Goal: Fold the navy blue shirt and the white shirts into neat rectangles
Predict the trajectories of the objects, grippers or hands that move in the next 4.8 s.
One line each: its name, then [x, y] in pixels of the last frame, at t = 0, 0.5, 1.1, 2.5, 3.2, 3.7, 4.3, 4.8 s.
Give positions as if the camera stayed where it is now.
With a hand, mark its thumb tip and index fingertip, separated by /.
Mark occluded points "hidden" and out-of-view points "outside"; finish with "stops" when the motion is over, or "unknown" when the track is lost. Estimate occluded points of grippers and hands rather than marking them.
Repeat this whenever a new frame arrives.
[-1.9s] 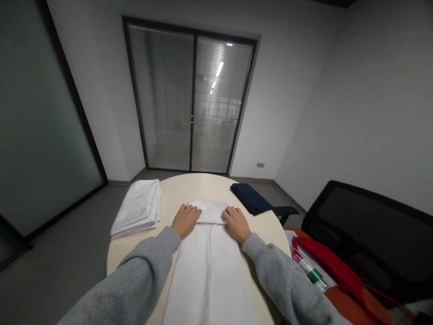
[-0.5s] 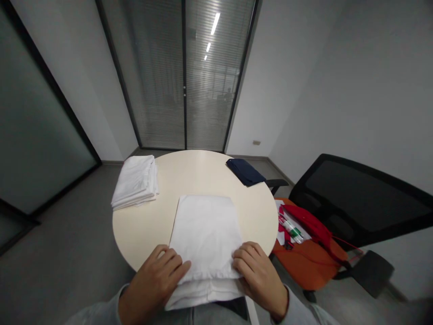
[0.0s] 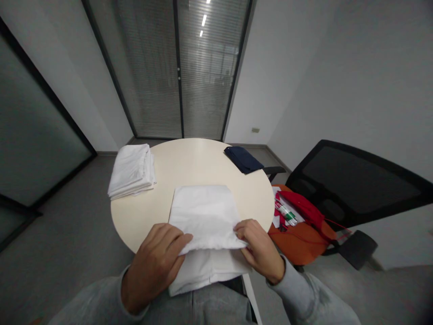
white shirt: [205, 230] [205, 237] [207, 240] [191, 214] [196, 201] [194, 200] [192, 207] [188, 208]
left hand: [181, 250]/[193, 243] [180, 304]/[194, 288] [193, 193]/[188, 197] [190, 180]/[189, 168] [203, 224]/[208, 204] [209, 234]/[216, 218] [183, 224]/[187, 213] [163, 221]/[170, 203]
right hand: [245, 246]/[239, 244] [247, 276]/[237, 269] [216, 188]/[216, 185] [191, 182]/[194, 174] [197, 179]/[200, 171] [197, 177]/[196, 172] [204, 214]/[200, 211] [205, 218]/[198, 217]

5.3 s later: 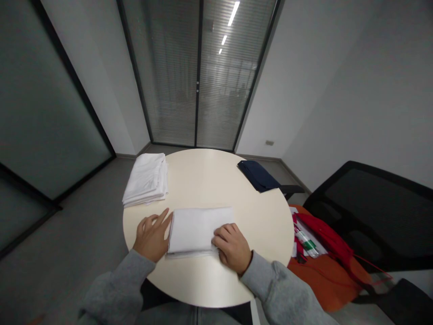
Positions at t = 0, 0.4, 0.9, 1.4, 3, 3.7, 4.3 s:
white shirt: [200, 231] [209, 228] [204, 235] [198, 242] hidden [264, 175] [264, 175]
left hand: [164, 231]/[173, 216] [205, 234]/[208, 213] [203, 241]/[207, 221] [205, 221]/[206, 213] [205, 207]/[209, 202] [165, 179]/[156, 169] [156, 196]/[151, 180]
right hand: [220, 246]/[214, 245] [218, 254]/[214, 252] [202, 235]/[205, 213] [205, 240]/[209, 218] unknown

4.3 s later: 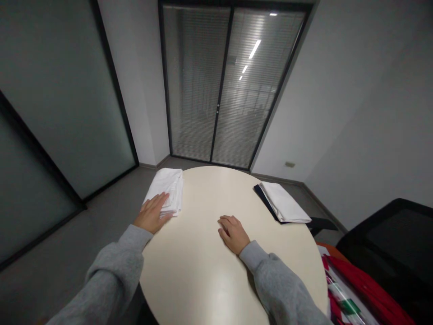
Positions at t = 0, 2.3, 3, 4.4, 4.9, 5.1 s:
white shirt: [166, 189] [224, 230] [223, 231] [233, 261] [228, 244] [224, 242]
right hand: [221, 230]/[217, 222] [257, 244]/[249, 234] [247, 223]/[251, 214] [272, 269]/[265, 253] [260, 265]/[257, 239] [258, 277]/[252, 252]

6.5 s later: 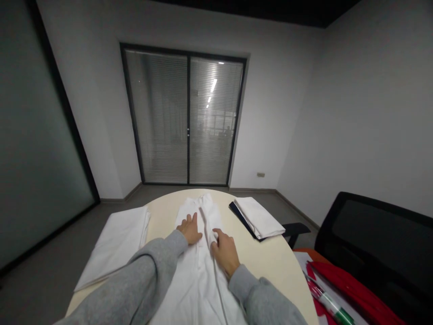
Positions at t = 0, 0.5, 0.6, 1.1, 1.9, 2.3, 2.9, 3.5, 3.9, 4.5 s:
white shirt: [199, 271] [202, 273] [198, 276] [198, 277] [195, 274] [191, 296] [196, 269] [192, 278] [194, 273] [197, 264]
left hand: [200, 235]/[196, 214] [153, 220]/[157, 207] [138, 219]/[143, 207] outside/[197, 320] outside/[225, 314] [155, 223]/[159, 220] [84, 226]/[79, 218] [164, 286]/[172, 259] [172, 301]/[180, 275] [169, 311]/[181, 281]
right hand: [216, 245]/[212, 231] [253, 228]/[248, 222] [254, 235]/[250, 224] [228, 280]/[220, 263] [226, 283]/[219, 259] [229, 272]/[222, 260] [132, 309]/[140, 266] [264, 197]/[262, 195] [228, 237]/[228, 219] [252, 228]/[250, 217]

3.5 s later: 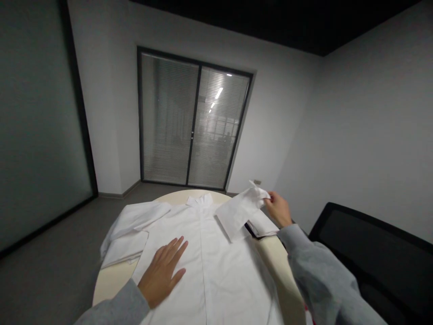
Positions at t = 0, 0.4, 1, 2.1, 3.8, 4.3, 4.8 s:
white shirt: [205, 260] [203, 259] [205, 253] [203, 250] hidden hidden [201, 253]
left hand: [179, 268]/[187, 245] [186, 279]/[192, 260] [184, 287]/[193, 264] [181, 288]/[192, 270] unknown
right hand: [265, 199]/[264, 197] [233, 231]/[232, 216] [252, 226]/[250, 216] [244, 232]/[238, 221] [227, 258]/[223, 242] stops

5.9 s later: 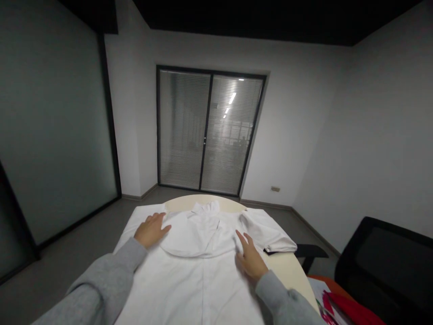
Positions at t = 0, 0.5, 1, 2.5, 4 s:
white shirt: [202, 266] [202, 262] [201, 257] [205, 256] [208, 264]
left hand: [170, 227]/[167, 218] [165, 230]/[163, 226] [173, 213]/[172, 213] [177, 204]/[179, 200] [181, 214]/[179, 209]
right hand: [239, 255]/[238, 233] [227, 224]/[228, 221] [258, 279]/[256, 277] [268, 265]/[262, 258] [250, 282]/[241, 266]

